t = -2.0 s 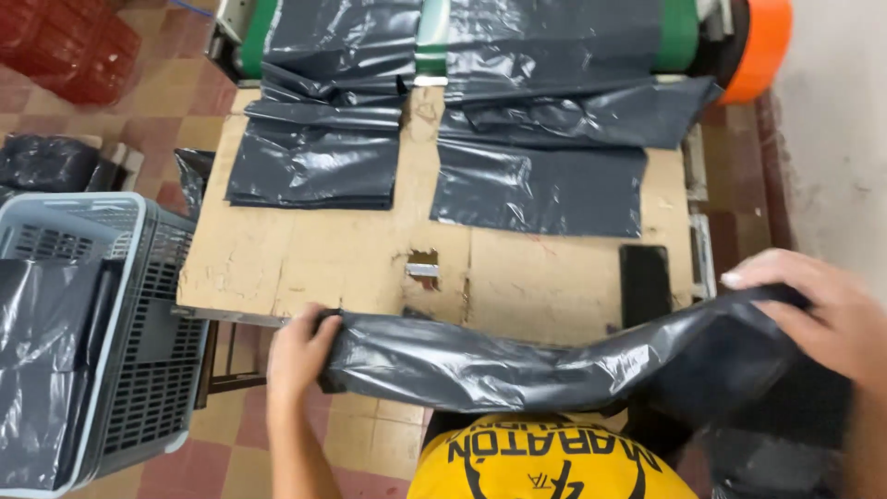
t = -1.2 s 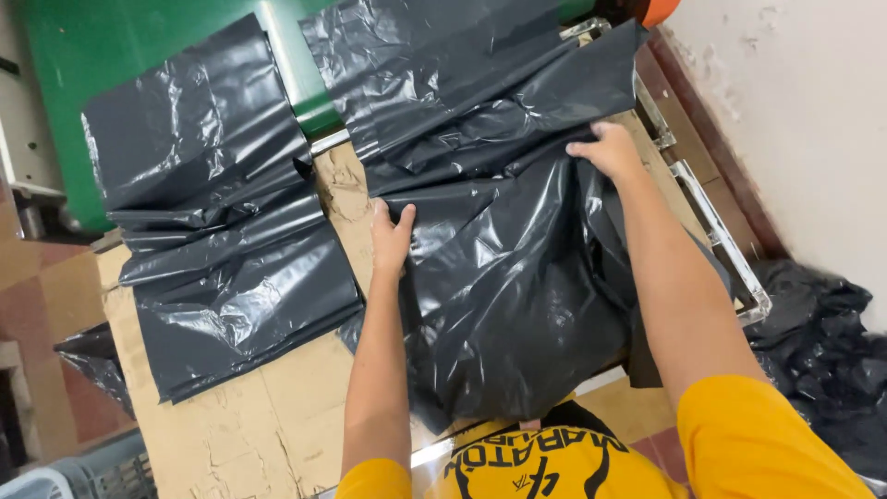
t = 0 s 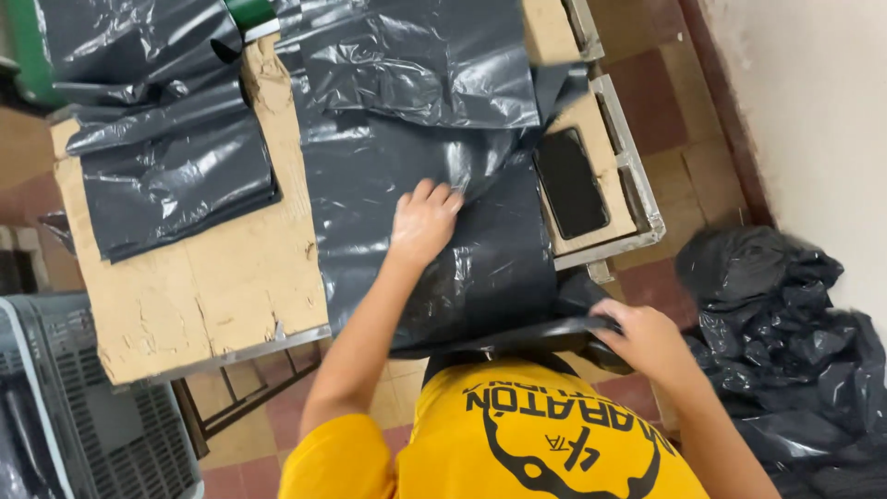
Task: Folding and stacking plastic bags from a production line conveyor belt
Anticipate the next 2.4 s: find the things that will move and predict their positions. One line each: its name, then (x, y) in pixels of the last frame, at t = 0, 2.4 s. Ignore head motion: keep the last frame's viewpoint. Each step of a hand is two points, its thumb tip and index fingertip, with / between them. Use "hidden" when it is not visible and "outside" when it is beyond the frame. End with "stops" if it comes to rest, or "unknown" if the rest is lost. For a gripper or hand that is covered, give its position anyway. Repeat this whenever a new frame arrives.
single black plastic bag: (513, 330) (530, 289)
left hand: (451, 207)/(454, 202) outside
right hand: (600, 334)/(594, 314) (587, 301)/(584, 282)

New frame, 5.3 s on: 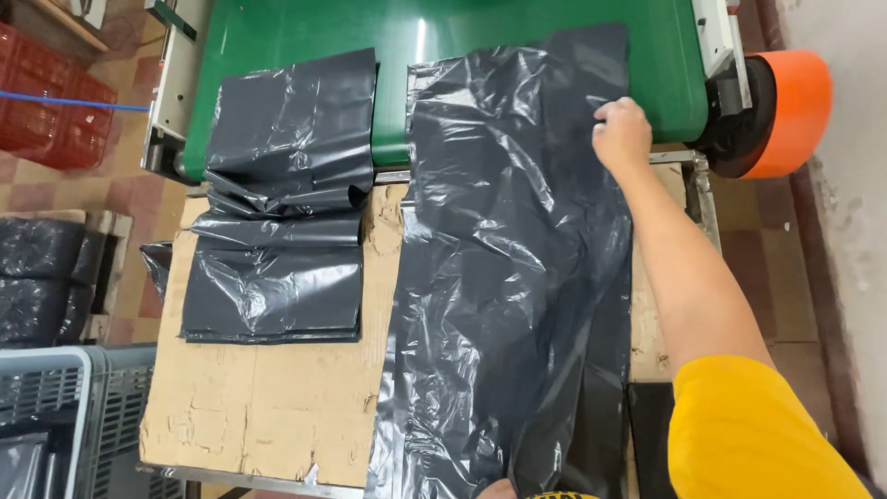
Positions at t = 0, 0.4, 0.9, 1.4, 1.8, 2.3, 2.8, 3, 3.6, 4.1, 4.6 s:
single black plastic bag: (513, 263) (509, 283) (493, 386) hidden hidden hidden hidden hidden hidden hidden hidden
stack of black plastic bags: (603, 374) (603, 374) (479, 425) (509, 402) (485, 393) outside (493, 361) (506, 305) (489, 285) (484, 360) (485, 364)
left hand: outside/(520, 476) (493, 481)/(499, 478) outside (434, 464)/(430, 457) (415, 463)/(409, 449) outside (395, 259)/(394, 241) (431, 245)/(409, 217) (486, 302)/(486, 283) (399, 300)/(400, 293) (480, 369)/(454, 316)
right hand: (601, 126)/(596, 118) (580, 196)/(592, 187) outside (620, 492)/(632, 492) (623, 459)/(632, 451) outside (636, 245)/(627, 256) (602, 194)/(624, 184) (572, 195)/(585, 185) (598, 445)/(606, 401) (519, 358)/(540, 313)

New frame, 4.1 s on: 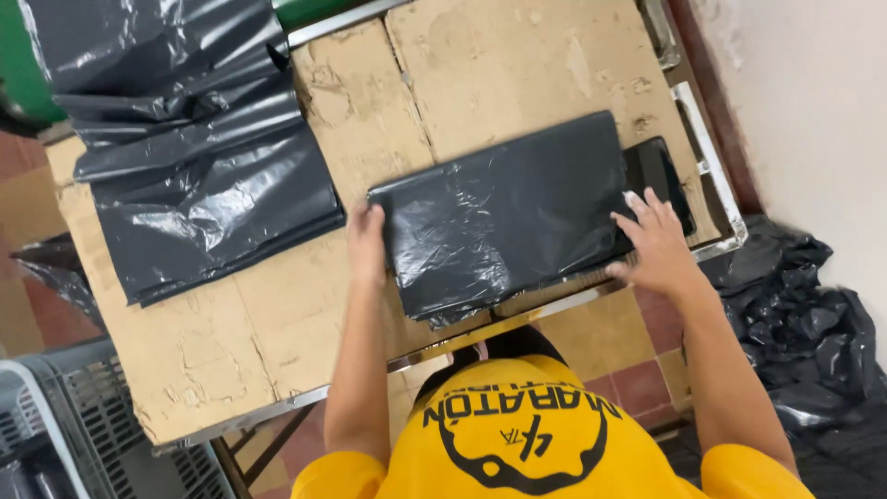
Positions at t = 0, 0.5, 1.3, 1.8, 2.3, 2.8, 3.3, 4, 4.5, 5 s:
stack of black plastic bags: (502, 219) (501, 223) (559, 218) (527, 235) stops
stack of black plastic bags: (187, 118) (187, 118) (187, 118) (187, 118) (183, 88) (212, 263) (273, 235) (280, 237) (286, 285) (281, 283)
left hand: (375, 206)/(368, 202) (486, 240)/(443, 199) (461, 192)/(478, 210) (378, 245)/(359, 225) (204, 271)/(168, 234) outside outside/(41, 253) (176, 400)/(184, 421) (213, 454)/(191, 451) (247, 471)/(244, 470)
right hand: (611, 261)/(610, 220) (519, 216)/(530, 163) (590, 276)/(587, 282) (372, 258)/(353, 197) (287, 185)/(275, 175) (397, 403)/(385, 380) (259, 125)/(254, 101) (359, 217)/(372, 207) (405, 333)/(407, 325) (347, 393)/(361, 387)

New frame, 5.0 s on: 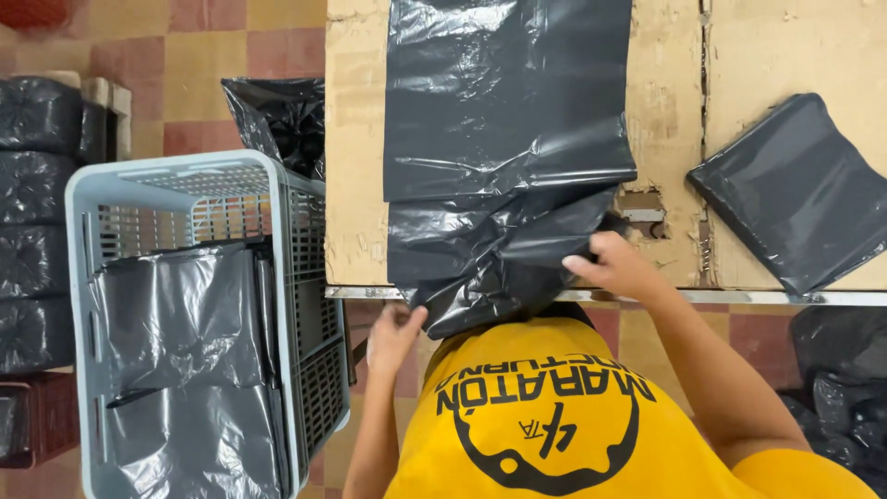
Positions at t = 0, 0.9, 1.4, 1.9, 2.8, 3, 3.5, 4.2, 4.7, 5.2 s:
stack of black plastic bags: (506, 152) (511, 54) (504, 59) (511, 63) (506, 121) (501, 127) (490, 115) (529, 177) (554, 169) (857, 181)
left hand: (430, 310)/(412, 312) (418, 90)/(416, 78) (394, 117)/(383, 120) (554, 65)/(542, 24) (364, 32)/(395, 47) (399, 69)/(378, 56) (457, 156)/(436, 102) (467, 136)/(484, 186) (501, 150)/(483, 137) (763, 141)/(727, 131)
right hand: (570, 266)/(579, 267) (635, 16)/(596, 15) outside outside (599, 129)/(596, 128) (615, 159)/(601, 149) (529, 115)/(554, 64) (541, 243)/(535, 236) (577, 219)/(589, 208) (855, 222)/outside

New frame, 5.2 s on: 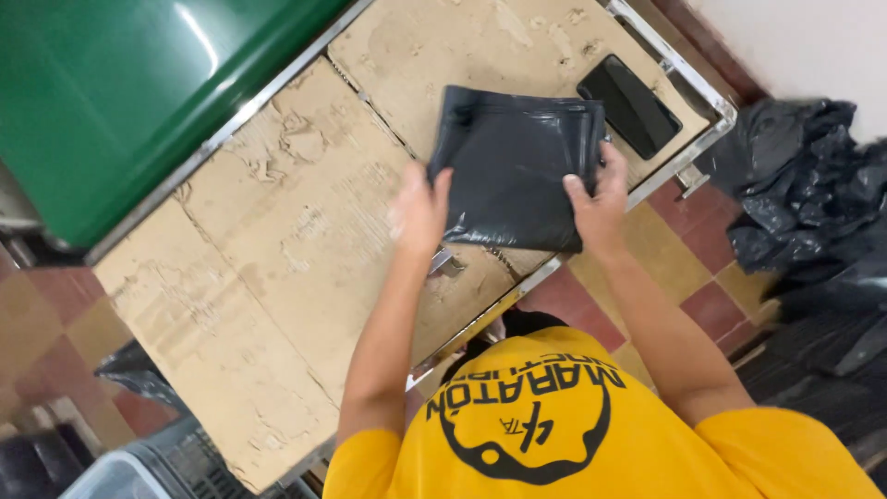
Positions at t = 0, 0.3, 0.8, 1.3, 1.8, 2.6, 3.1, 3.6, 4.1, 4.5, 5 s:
stack of black plastic bags: (524, 164) (540, 163) (471, 183) outside outside hidden hidden hidden hidden hidden hidden
stack of black plastic bags: (516, 172) (521, 160) (398, 245) outside outside outside hidden hidden hidden hidden hidden
left hand: (450, 175)/(427, 182) (476, 150)/(441, 145) (391, 243)/(368, 217) outside outside outside outside outside outside outside (142, 196)/(109, 183)
right hand: (564, 181)/(602, 148) (575, 173)/(608, 137) (459, 177)/(443, 155) outside outside (192, 254)/(175, 208) (229, 222)/(217, 174) (250, 199)/(242, 170) (254, 206)/(255, 176) (246, 204)/(239, 173) (235, 217)/(211, 169)

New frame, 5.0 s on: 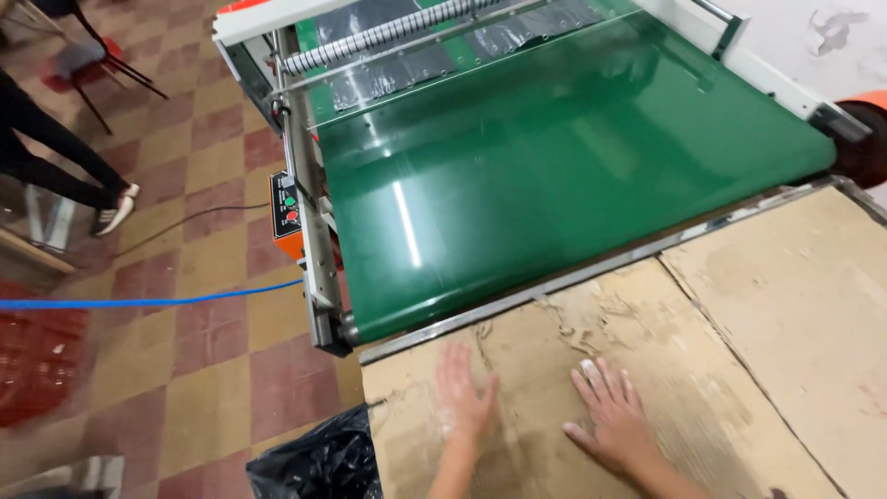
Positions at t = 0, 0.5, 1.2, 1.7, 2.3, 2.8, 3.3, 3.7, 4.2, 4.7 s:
left hand: (492, 372)/(460, 345) (562, 466)/(529, 441) (576, 491)/(529, 471) outside/(534, 482) outside/(526, 480) outside/(531, 481) outside/(533, 484) stops
right hand: (564, 427)/(574, 372) (599, 401)/(605, 356) (817, 424)/(827, 376) (815, 419)/(826, 375) (799, 415)/(814, 370) (808, 417)/(822, 372) (807, 417)/(820, 374) (804, 417)/(818, 373) stops

